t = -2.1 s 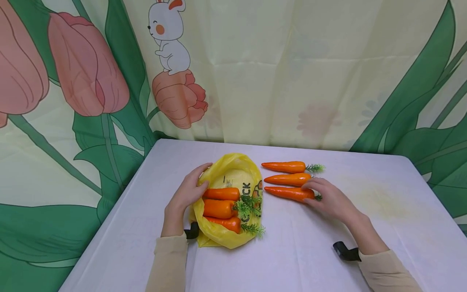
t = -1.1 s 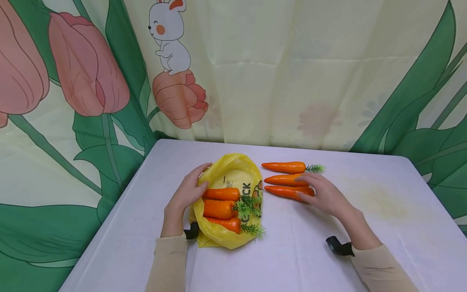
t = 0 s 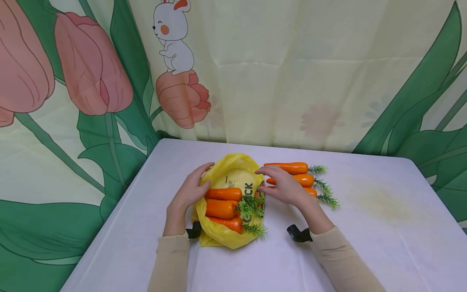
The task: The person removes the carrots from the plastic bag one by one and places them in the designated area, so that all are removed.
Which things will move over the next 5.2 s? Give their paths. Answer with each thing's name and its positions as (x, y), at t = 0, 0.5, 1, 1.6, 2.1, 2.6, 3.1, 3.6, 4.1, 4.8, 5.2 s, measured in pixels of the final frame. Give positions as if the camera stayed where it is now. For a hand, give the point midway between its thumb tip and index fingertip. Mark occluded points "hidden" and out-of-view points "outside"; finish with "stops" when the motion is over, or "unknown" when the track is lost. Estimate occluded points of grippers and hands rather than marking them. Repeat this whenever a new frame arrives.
orange toy carrot with green leaves: (223, 194) (223, 194) (223, 194) (223, 194) (223, 194) (224, 192) (232, 187) (249, 186) (269, 191) (289, 204) (294, 214)
right hand: (259, 182) (247, 184) (236, 188) (229, 191) (229, 194) (231, 192) (238, 188) (258, 188) (277, 193) (300, 207) (305, 216)

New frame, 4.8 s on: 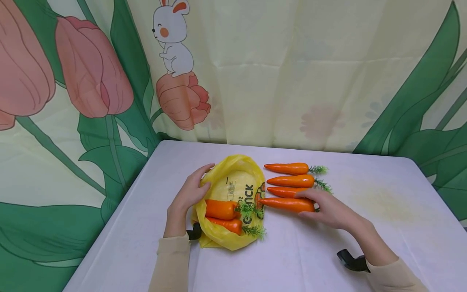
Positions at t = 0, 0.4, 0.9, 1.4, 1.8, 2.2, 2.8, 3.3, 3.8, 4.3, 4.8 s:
orange toy carrot with green leaves: (290, 204) (295, 215) (297, 216) (297, 216) (298, 216) (298, 215) (296, 210) (297, 209) (299, 205) stops
right hand: (300, 207) (305, 217) (308, 218) (318, 215) (317, 219) (317, 218) (316, 213) (317, 211) (314, 204) (287, 192) (262, 189)

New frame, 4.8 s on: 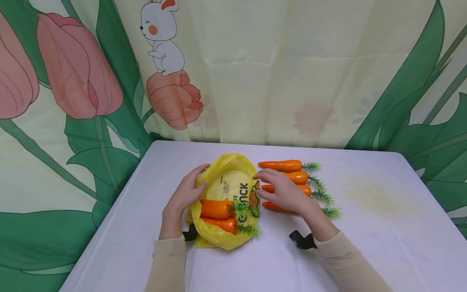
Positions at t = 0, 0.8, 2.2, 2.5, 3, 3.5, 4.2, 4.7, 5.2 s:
light orange toy carrot with green leaves: hidden hidden hidden hidden (225, 200) (222, 199) (231, 189) (252, 181) (277, 174)
right hand: (257, 187) (233, 187) (227, 200) (226, 201) (230, 200) (232, 197) (241, 191) (262, 183) (288, 175)

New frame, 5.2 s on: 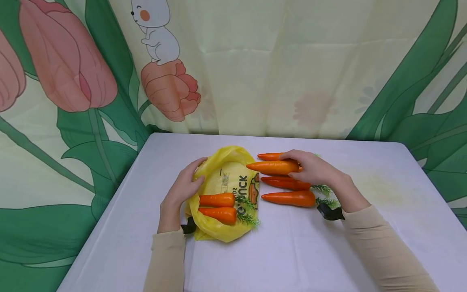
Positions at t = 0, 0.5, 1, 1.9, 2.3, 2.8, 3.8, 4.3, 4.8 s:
light orange toy carrot with green leaves: (276, 167) (302, 162) (319, 160) (335, 166) (337, 168) (335, 164) (340, 162) stops
right hand: (287, 168) (313, 164) (330, 162) (347, 167) (350, 168) (344, 168) (352, 163) stops

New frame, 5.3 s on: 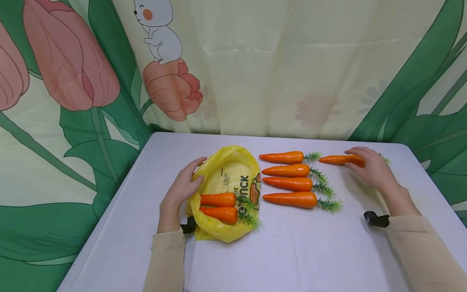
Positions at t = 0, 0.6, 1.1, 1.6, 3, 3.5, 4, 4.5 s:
right hand: (349, 159) (332, 157) (304, 157) (268, 167) (222, 189) (222, 194) stops

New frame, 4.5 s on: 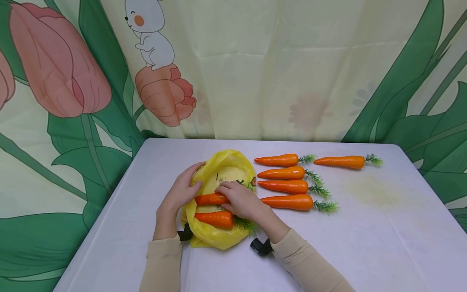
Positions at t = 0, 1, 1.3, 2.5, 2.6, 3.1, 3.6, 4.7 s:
orange toy carrot with green leaves: (213, 200) (219, 193) (222, 192) (253, 176) (257, 173) (269, 167) (284, 165) (313, 162)
right hand: (220, 200) (228, 193) (233, 191) (263, 176) (267, 174) (282, 169) (296, 167) (325, 164)

